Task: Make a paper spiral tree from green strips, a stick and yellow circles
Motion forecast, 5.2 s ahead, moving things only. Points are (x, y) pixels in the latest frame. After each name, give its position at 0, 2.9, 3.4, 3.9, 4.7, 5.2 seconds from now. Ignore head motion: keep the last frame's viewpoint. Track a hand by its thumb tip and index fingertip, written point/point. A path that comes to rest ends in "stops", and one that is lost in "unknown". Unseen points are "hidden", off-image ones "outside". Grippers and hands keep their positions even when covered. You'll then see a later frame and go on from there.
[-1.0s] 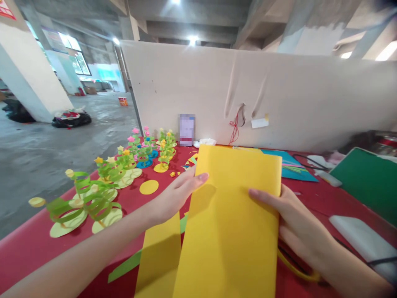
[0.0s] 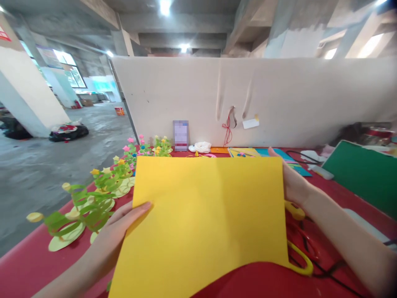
large yellow paper sheet: (208, 215) (211, 265) hidden hidden (211, 224) (235, 246)
left hand: (154, 205)/(152, 202) (161, 236)/(166, 231) unknown

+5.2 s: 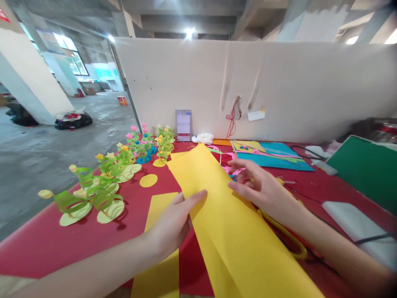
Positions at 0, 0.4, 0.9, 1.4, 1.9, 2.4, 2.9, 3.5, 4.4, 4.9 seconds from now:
large yellow paper sheet: (233, 228) (241, 218) (246, 208) (236, 209) (238, 210) (238, 209) (236, 211) (236, 211) (240, 213) (250, 219)
left hand: (210, 192)/(213, 185) (217, 192)/(217, 175) (215, 181)/(214, 162) (216, 187)/(235, 176) (213, 187)/(227, 165) (213, 190)/(213, 147) (212, 189)/(216, 153) (214, 185)/(214, 150) (205, 173)/(200, 148) (198, 172)/(194, 149)
right hand: (230, 184)/(226, 169) (232, 194)/(218, 178) (242, 205)/(231, 193) (238, 234)/(226, 202) (238, 229)/(229, 208) (238, 230)/(235, 218) (241, 234)/(234, 212) (241, 235)/(226, 207) (246, 198)/(231, 196) (251, 181)/(244, 185)

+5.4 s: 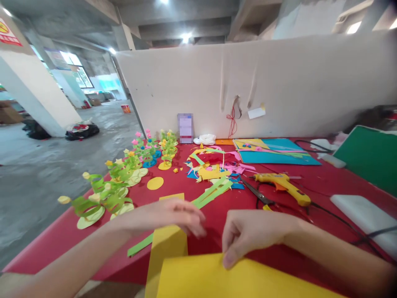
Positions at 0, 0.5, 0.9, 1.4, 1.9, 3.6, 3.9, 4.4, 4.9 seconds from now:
large yellow paper sheet: (239, 280) outside (222, 292) (213, 275) (211, 291) (263, 234) (242, 247) (244, 251) (209, 243)
left hand: (198, 216)/(205, 221) (223, 292)/(187, 262) (179, 279)/(148, 263) (199, 264)/(170, 268) (224, 261)/(191, 258) (185, 206)/(189, 204) (221, 220)/(215, 229) (218, 222)/(217, 230) (180, 219)/(186, 214)
right hand: (228, 265)/(225, 263) (214, 278)/(219, 272) (261, 259)/(266, 264) (251, 217)/(231, 207) (228, 244)/(234, 264) (252, 208)/(254, 217) (231, 213)/(225, 220) (239, 213)/(238, 220) unknown

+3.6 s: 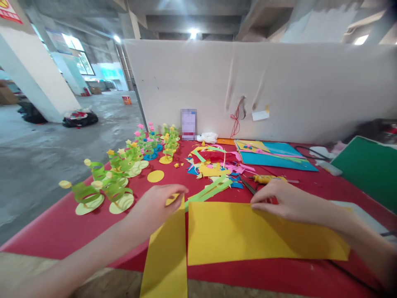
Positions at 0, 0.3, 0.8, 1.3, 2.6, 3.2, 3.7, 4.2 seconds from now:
large yellow paper sheet: (261, 232) (240, 242) (242, 246) (207, 236) (199, 233) stops
green spiral tree with yellow star and base: (169, 149) (169, 149) (169, 149) (169, 149) (190, 174) (184, 184) stops
left hand: (187, 199)/(190, 198) (222, 215)/(215, 224) (219, 217)/(217, 225) (180, 211)/(186, 207) (172, 206)/(173, 198) (167, 216)/(171, 219) (170, 218)/(168, 221) (164, 214)/(171, 223)
right hand: (253, 205)/(253, 215) (232, 209)/(226, 215) (240, 210)/(238, 216) unknown

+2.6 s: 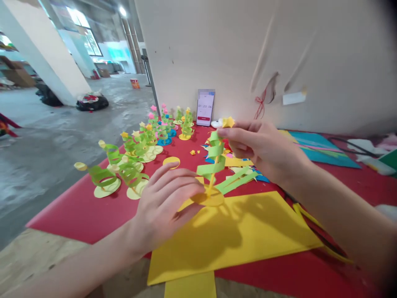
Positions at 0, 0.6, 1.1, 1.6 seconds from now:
green spiral tree with yellow star and base: (215, 163) (210, 176) stops
left hand: (200, 200)/(203, 192) (199, 214)/(205, 219) (202, 217)/(201, 220) (196, 212)/(206, 224)
right hand: (219, 133)/(232, 145) (227, 144)/(222, 151) (220, 220)/(219, 220) (220, 224)/(219, 229)

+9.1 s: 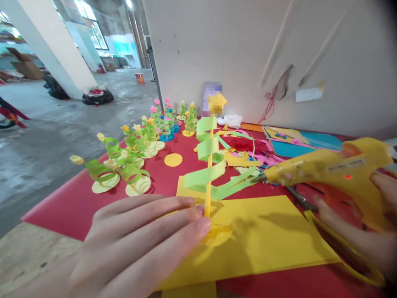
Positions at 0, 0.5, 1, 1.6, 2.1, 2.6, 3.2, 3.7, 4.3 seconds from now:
green spiral tree with yellow star and base: (210, 170) (222, 176) (233, 181) (234, 181) (232, 181) (231, 177) (219, 171) (217, 166) (225, 172)

